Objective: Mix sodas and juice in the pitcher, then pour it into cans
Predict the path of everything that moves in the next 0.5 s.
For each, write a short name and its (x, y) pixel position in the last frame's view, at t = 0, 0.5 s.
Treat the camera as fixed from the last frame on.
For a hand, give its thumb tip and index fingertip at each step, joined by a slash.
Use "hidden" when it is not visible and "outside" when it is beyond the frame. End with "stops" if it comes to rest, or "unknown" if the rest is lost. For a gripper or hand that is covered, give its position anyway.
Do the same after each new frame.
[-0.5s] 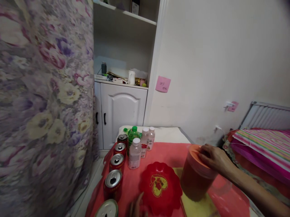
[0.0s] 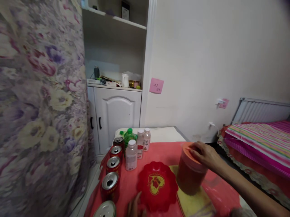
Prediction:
right hand: (192, 149)/(191, 150) (214, 168)/(210, 167)

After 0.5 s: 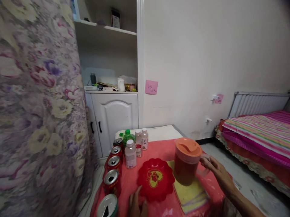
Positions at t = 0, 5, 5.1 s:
right hand: (203, 159)/(201, 159) (200, 146)/(199, 143) (205, 149)/(204, 146)

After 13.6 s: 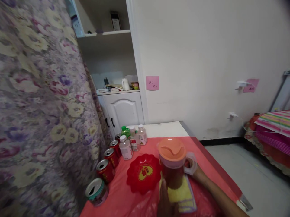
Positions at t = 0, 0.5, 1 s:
left hand: (171, 203)/(163, 181) (172, 207)/(166, 182) (172, 203)/(168, 184)

